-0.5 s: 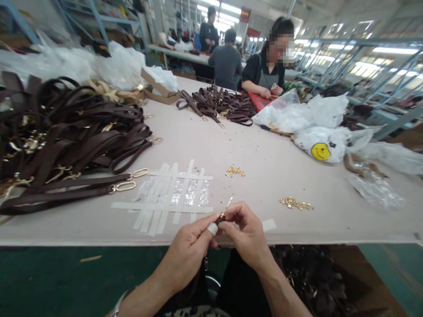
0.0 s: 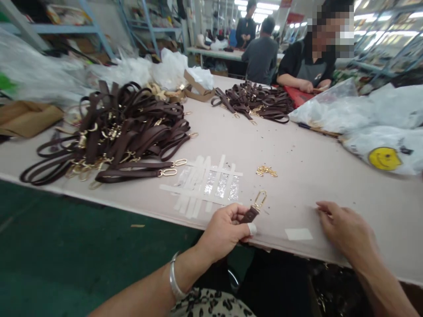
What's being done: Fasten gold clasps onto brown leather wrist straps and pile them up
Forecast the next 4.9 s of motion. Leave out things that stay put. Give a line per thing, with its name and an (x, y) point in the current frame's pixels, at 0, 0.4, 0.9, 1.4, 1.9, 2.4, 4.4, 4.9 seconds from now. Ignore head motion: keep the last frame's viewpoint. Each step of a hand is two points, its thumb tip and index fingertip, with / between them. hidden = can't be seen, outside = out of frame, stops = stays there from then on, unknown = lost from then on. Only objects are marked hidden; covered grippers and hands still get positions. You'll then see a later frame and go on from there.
brown leather wrist strap with gold clasp: (250, 216) (247, 213) (252, 216) (249, 218) (253, 219) (230, 212) (242, 215) hidden
brown leather wrist strap with gold clasp: (145, 166) (145, 166) (145, 166) (145, 166) (145, 166) (145, 166) (145, 166) (155, 156)
left hand: (258, 230)/(256, 218) (251, 224)/(253, 216) (254, 225)/(258, 220) (247, 226)/(256, 222) (247, 227)/(255, 226) (237, 210)/(238, 208) (237, 225)/(243, 217) unknown
right hand: (321, 211)/(318, 204) (323, 211)/(319, 204) (261, 220)/(265, 202) (254, 221)/(262, 201) (257, 222)/(263, 202) (307, 188)/(301, 184) (247, 220)/(257, 207) unknown

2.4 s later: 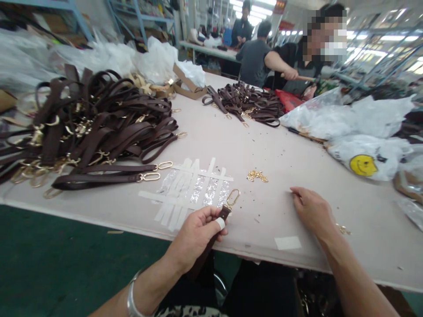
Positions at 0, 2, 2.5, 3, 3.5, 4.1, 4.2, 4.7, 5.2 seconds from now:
brown leather wrist strap with gold clasp: (218, 225) (235, 226) hidden hidden hidden hidden hidden hidden hidden
brown leather wrist strap with gold clasp: (119, 169) (119, 169) (131, 160) (144, 150) (153, 218) (198, 210) (199, 213) (203, 224) (211, 233)
left hand: (226, 222)/(227, 219) (226, 239)/(232, 228) unknown
right hand: (296, 195)/(290, 190) (237, 231)/(247, 216) unknown

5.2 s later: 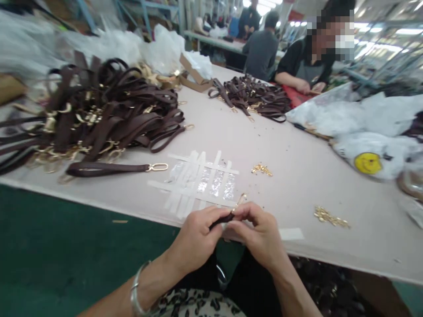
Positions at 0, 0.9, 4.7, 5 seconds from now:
brown leather wrist strap with gold clasp: (223, 219) (235, 226) hidden hidden
left hand: (225, 225)/(240, 215) (240, 217)/(246, 210) (127, 173)/(136, 164) (140, 170)/(149, 168)
right hand: (233, 223)/(236, 219) (323, 218)/(314, 211) unknown

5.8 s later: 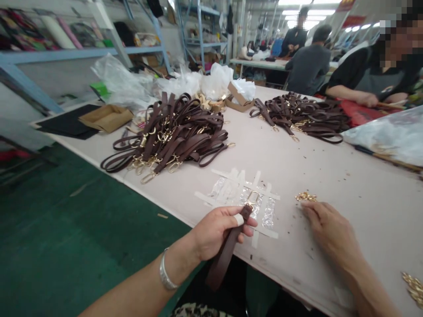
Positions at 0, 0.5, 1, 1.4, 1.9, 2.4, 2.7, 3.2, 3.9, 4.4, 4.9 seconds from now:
brown leather wrist strap with gold clasp: (228, 247) (260, 253) (274, 244) (278, 240) (287, 266) (292, 270) (309, 259) (300, 257) hidden hidden hidden
left hand: (250, 222)/(255, 221) (279, 234)/(288, 232) (282, 243)/(297, 237) (282, 243)/(295, 239) (301, 253)/(302, 245) (315, 274)/(313, 257) (315, 278)/(312, 265) (306, 269)/(315, 266) unknown
right hand: (307, 208)/(303, 206) (305, 227)/(298, 231) (287, 241)/(286, 238) (286, 243)/(284, 243) (328, 260)/(328, 256) outside/(415, 290) (395, 293)/(402, 291) (317, 272)/(317, 270) unknown

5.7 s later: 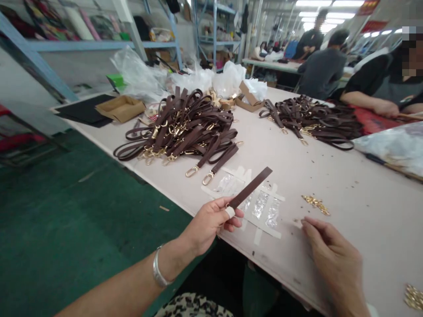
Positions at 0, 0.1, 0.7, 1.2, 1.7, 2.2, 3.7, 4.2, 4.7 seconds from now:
brown leather wrist strap with gold clasp: (249, 189) (259, 197) (302, 221) (310, 239) (290, 226) (321, 244) (342, 293) hidden hidden
brown leather wrist strap with gold clasp: (223, 159) (223, 159) (223, 159) (223, 159) (223, 159) (223, 159) (223, 159) (225, 157) (236, 153)
left hand: (237, 211)/(241, 204) (248, 218)/(253, 213) (280, 246)/(295, 237) (284, 264)/(298, 255) (283, 242)/(285, 247) (307, 266)/(300, 253) (307, 293)/(311, 277) (213, 172)/(213, 168) (223, 172)/(224, 169)
right hand: (305, 224)/(305, 220) (297, 229)/(299, 225) (282, 248)/(281, 244) (290, 260)/(297, 265) (406, 298)/(401, 286) (408, 296)/(399, 284) unknown

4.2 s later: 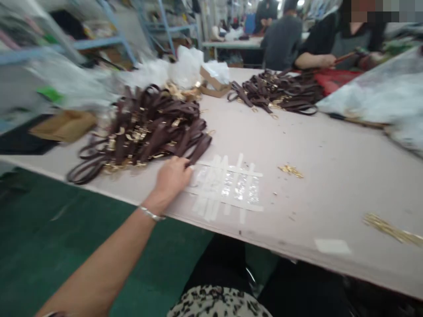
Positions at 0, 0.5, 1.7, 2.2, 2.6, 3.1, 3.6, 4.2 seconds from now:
brown leather wrist strap with gold clasp: (197, 151) (204, 144) (255, 191) (267, 191) (289, 202) (282, 204) (287, 203) (278, 197)
left hand: (188, 169)/(188, 165) (195, 166)/(197, 163) (250, 206)/(255, 211) (259, 212)/(266, 223) (275, 229)/(279, 226) (277, 230)/(269, 229) (271, 230)/(271, 222) (267, 224)/(268, 217)

